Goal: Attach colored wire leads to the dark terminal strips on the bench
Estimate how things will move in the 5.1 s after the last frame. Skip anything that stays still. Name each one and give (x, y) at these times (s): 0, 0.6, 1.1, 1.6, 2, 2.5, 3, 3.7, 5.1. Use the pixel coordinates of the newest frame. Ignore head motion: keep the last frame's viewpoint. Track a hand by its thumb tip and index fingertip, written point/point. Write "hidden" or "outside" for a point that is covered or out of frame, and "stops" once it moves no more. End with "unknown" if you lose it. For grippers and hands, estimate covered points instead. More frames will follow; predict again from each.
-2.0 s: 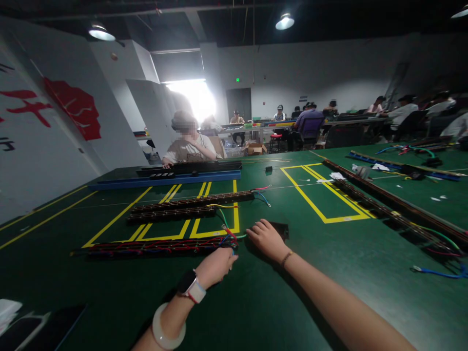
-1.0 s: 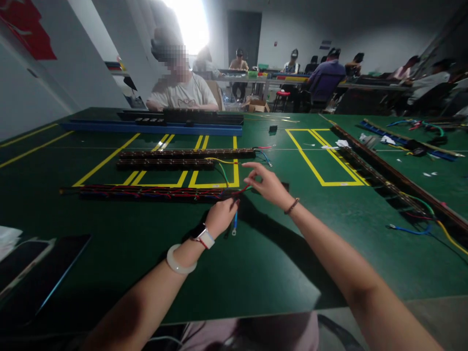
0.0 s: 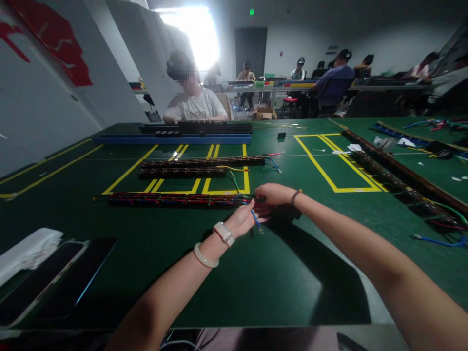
left hand: (255, 201)/(263, 202) (257, 204)/(264, 204) (257, 203)/(258, 210) (256, 204)/(256, 210) (258, 205)/(258, 207) (255, 205)/(257, 209) (251, 208)/(252, 205) (257, 209)/(259, 210) (250, 213)/(248, 218)
right hand: (265, 202)/(260, 200) (258, 207)/(260, 209) (262, 192)/(261, 192) (259, 190)/(256, 189) (265, 205)/(256, 199) (258, 182)/(258, 192) (227, 188)/(228, 190) (267, 199)/(271, 199) (243, 184)/(240, 175)

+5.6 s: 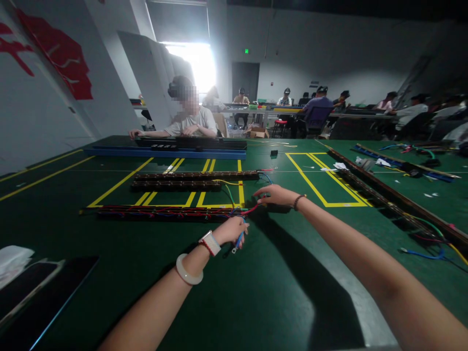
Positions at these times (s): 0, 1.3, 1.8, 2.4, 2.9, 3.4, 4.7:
left hand: (248, 225)/(247, 233) (254, 219)/(263, 221) (253, 219)/(257, 221) (250, 218)/(252, 227) (251, 219)/(255, 223) (250, 223)/(253, 226) (249, 232)/(241, 241)
right hand: (259, 202)/(255, 196) (256, 229)/(260, 218) (259, 215)/(257, 216) (254, 202)/(252, 202) (260, 233)/(249, 223) (241, 195)/(244, 201) (258, 224)/(253, 220)

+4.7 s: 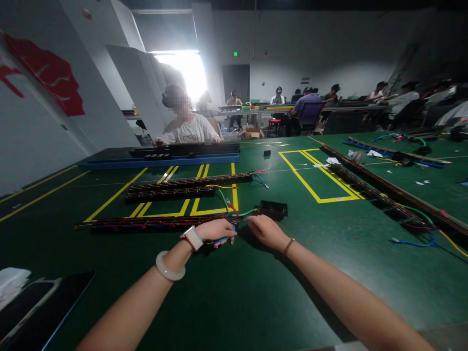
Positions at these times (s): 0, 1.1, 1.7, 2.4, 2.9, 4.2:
dark terminal strip with red and blue wiring: (161, 224) (167, 222) (177, 209) (174, 197) (173, 195) (177, 198)
dark terminal strip with yellow, green and blue leads: (369, 192) (369, 192) (369, 192) (369, 192) (365, 189) (221, 202)
small black plastic end box: (273, 210) (276, 209) (280, 211) (267, 187) stops
left hand: (241, 235)/(234, 245) (206, 221)/(205, 218) (210, 207)/(210, 196) (217, 193)/(219, 186) (215, 192)/(216, 182) (263, 302)/(281, 292)
right hand: (251, 227)/(246, 222) (240, 227)/(244, 216) (244, 206)/(246, 204) (257, 200)/(251, 190) (385, 209)/(405, 207) (268, 214)/(268, 199)

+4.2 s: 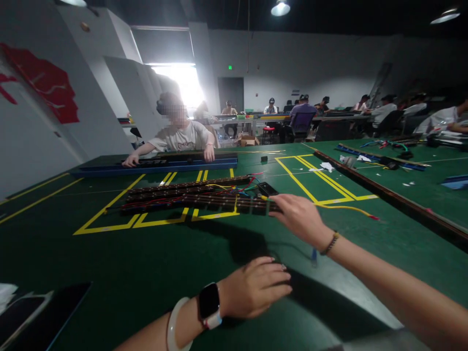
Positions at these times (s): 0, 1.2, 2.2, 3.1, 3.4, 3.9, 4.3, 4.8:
dark terminal strip with yellow, green and blue leads: (228, 203) (170, 243) (173, 243) (168, 242) stops
left hand: (273, 302)/(290, 290) (260, 279)/(271, 279) (248, 249)/(248, 250) (244, 242)/(247, 249) (246, 242)/(253, 244) (241, 234)/(254, 234) (244, 240)/(250, 241) (243, 239)/(245, 251)
right hand: (272, 214)/(271, 200) (239, 206)/(236, 199) (244, 241)/(252, 240) (249, 242)/(252, 240) (249, 242)/(253, 246) (249, 248)/(244, 242) (251, 235)/(245, 234) (243, 230)/(240, 229)

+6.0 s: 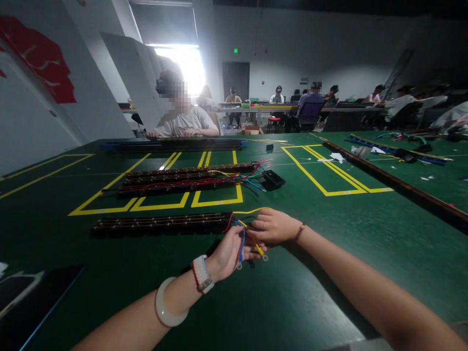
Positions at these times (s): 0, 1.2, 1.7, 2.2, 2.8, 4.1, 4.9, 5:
left hand: (246, 228)/(259, 235) (251, 232)/(253, 234) (246, 236)/(239, 246) (236, 234)/(227, 243) (229, 209)/(228, 211) (244, 226)/(251, 230) (241, 225)/(245, 229) (241, 225)/(246, 229)

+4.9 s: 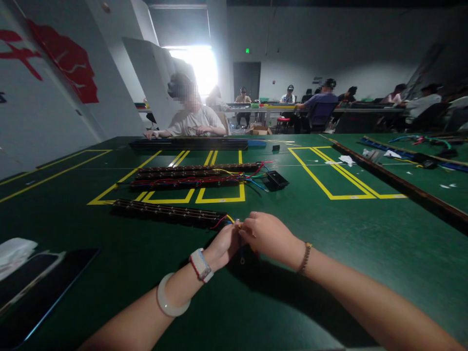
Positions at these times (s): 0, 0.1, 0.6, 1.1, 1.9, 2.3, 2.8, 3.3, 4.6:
left hand: (241, 223)/(244, 228) (241, 223)/(246, 227) (239, 220)/(244, 229) (241, 221)/(250, 227) (240, 227)/(249, 225) (245, 226)/(249, 223) (244, 228)/(250, 224) (241, 227)/(237, 238) (224, 206)/(224, 209)
right hand: (242, 232)/(248, 234) (243, 234)/(251, 232) (256, 213)/(263, 214) (254, 211)/(259, 208) (245, 219)/(240, 216) (209, 211)/(214, 212) (223, 208)/(221, 197) (250, 219)/(255, 220) (256, 217)/(260, 217)

